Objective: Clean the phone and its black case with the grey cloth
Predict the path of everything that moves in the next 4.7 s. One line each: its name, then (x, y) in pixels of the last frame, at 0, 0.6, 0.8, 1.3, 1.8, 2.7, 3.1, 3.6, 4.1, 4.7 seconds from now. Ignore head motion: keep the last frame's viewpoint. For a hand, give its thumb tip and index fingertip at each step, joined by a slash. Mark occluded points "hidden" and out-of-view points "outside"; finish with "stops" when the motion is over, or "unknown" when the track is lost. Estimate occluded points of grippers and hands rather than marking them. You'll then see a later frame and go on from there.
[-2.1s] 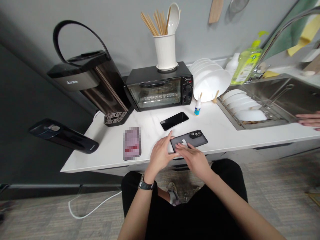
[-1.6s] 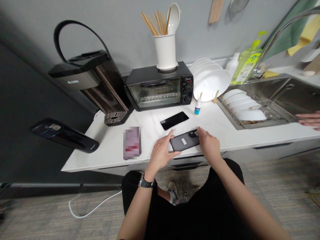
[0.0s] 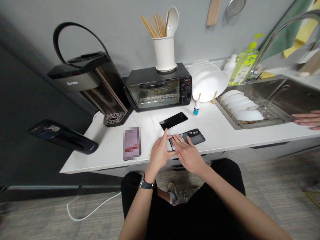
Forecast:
small grey cloth: (170, 139) (182, 139) (186, 139) (196, 139) (171, 145) (172, 147) (198, 132) (185, 151) (193, 144) (202, 137)
left hand: (174, 150)/(168, 128) (178, 152)/(172, 128) (174, 150)/(170, 128) (179, 152)/(172, 128) (173, 150)/(171, 129) (177, 151)/(172, 129) (179, 152)/(172, 129) (178, 151)/(172, 129) (178, 151)/(173, 130) (178, 151)/(174, 132)
right hand: (177, 150)/(171, 140) (187, 136)/(184, 129) (175, 142)/(169, 134) (200, 142)/(193, 132) (173, 149)/(169, 141) (177, 147)/(173, 147) (201, 134)/(198, 131) (189, 148)/(183, 147) (185, 134)/(184, 130) (203, 142)/(198, 134)

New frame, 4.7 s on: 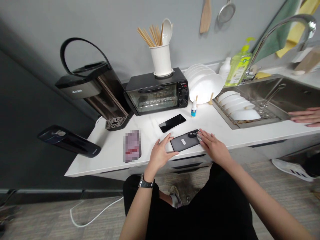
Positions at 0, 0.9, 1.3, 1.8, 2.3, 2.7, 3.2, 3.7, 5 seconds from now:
black phone case: (186, 141) (196, 133) (209, 127) (204, 124) stops
dark grey smartphone: (172, 123) (174, 122) (172, 130) (179, 144) (181, 142) (177, 144) (179, 142) (176, 144) (178, 143)
small grey cloth: (199, 137) (189, 145) (209, 130) (182, 137) (168, 144) (185, 144) (163, 151) (180, 139) (181, 150)
left hand: (177, 152)/(172, 134) (174, 129)/(169, 121) (167, 129)/(167, 133) (173, 138)/(174, 139) (170, 155)/(165, 134) (172, 157)/(165, 134) (166, 154)/(165, 135) (171, 155)/(166, 135) (172, 155)/(164, 134)
right hand: (200, 142)/(195, 135) (194, 148)/(188, 148) (211, 133)/(206, 132) (185, 136)/(182, 137) (171, 148)/(168, 141) (186, 150)/(183, 139) (166, 160)/(161, 149) (179, 144)/(177, 135) (182, 156)/(179, 145)

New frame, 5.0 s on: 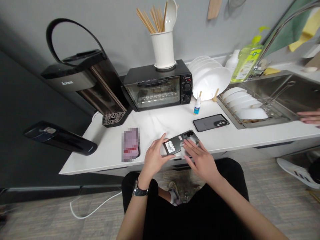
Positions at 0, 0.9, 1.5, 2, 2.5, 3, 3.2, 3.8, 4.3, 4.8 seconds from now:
small grey cloth: (183, 150) (190, 140) (178, 153) (169, 138) (192, 139) (165, 149) (176, 152) (164, 148) (180, 130) (184, 145)
right hand: (184, 156)/(181, 145) (189, 145)/(190, 134) (176, 160)/(174, 146) (165, 153)/(169, 137) (189, 147)/(190, 134) (160, 168)/(161, 147) (174, 163)/(172, 147) (160, 163)/(162, 145) (176, 141)/(177, 130) (182, 149)/(179, 139)

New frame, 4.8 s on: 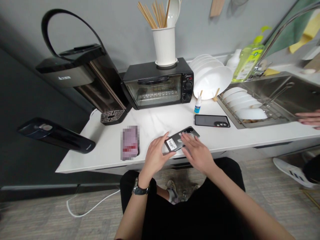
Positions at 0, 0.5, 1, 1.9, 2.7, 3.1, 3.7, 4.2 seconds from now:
small grey cloth: (184, 145) (165, 146) (192, 137) (171, 143) (177, 137) (186, 139) (186, 139) (178, 144)
left hand: (174, 152)/(169, 132) (164, 151)/(165, 131) (174, 152)/(168, 131) (173, 152)/(167, 131) stops
right hand: (183, 148)/(180, 138) (165, 153)/(164, 137) (189, 140)/(188, 130) (172, 155)/(169, 141) (176, 146)/(176, 133) (185, 148)/(184, 134) (185, 146)/(184, 132) (177, 151)/(175, 138)

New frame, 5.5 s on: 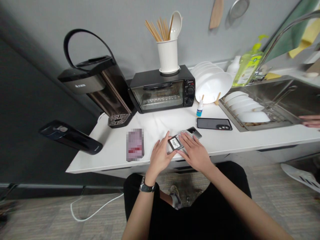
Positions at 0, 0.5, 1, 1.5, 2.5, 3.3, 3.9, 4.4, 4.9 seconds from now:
dark grey smartphone: (184, 139) (186, 138) (181, 140) (183, 139) (185, 139) (183, 139) (181, 140) (187, 136) (189, 135)
small grey cloth: (179, 136) (172, 142) (189, 130) (197, 133) (185, 147) (193, 128) (187, 132) (168, 144) (178, 139)
left hand: (177, 150)/(170, 131) (175, 150)/(171, 131) (176, 150)/(171, 131) (177, 151)/(171, 131) (179, 149)/(172, 138) (175, 147)/(173, 145) (175, 147)/(173, 146) (172, 150)/(171, 148) (173, 148)/(171, 145)
right hand: (178, 151)/(179, 136) (170, 160)/(170, 142) (180, 145)/(181, 133) (191, 143)/(191, 132) (186, 156)/(180, 149) (199, 130)/(192, 127) (192, 138)/(184, 131) (177, 154)/(165, 145) (180, 151)/(170, 141)

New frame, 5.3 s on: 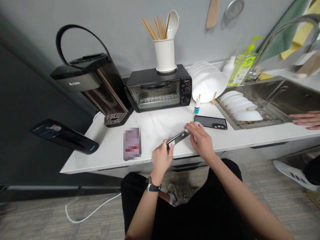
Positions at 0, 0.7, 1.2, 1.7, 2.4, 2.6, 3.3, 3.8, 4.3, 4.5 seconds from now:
dark grey smartphone: (179, 137) (179, 137) (184, 134) (184, 133) (184, 135) (177, 139) (178, 139) (184, 133) stops
small grey cloth: (187, 128) (188, 128) (168, 141) (169, 140) (168, 142) (180, 134) (182, 133) (168, 141) (171, 137) (171, 138)
right hand: (193, 135)/(184, 125) (191, 136)/(184, 125) (176, 154)/(165, 142) (177, 152)/(166, 140) (175, 159)/(163, 145) (187, 146)/(177, 132) (189, 145)/(180, 130) (176, 156)/(165, 141) (178, 154)/(168, 138) (180, 152)/(168, 138)

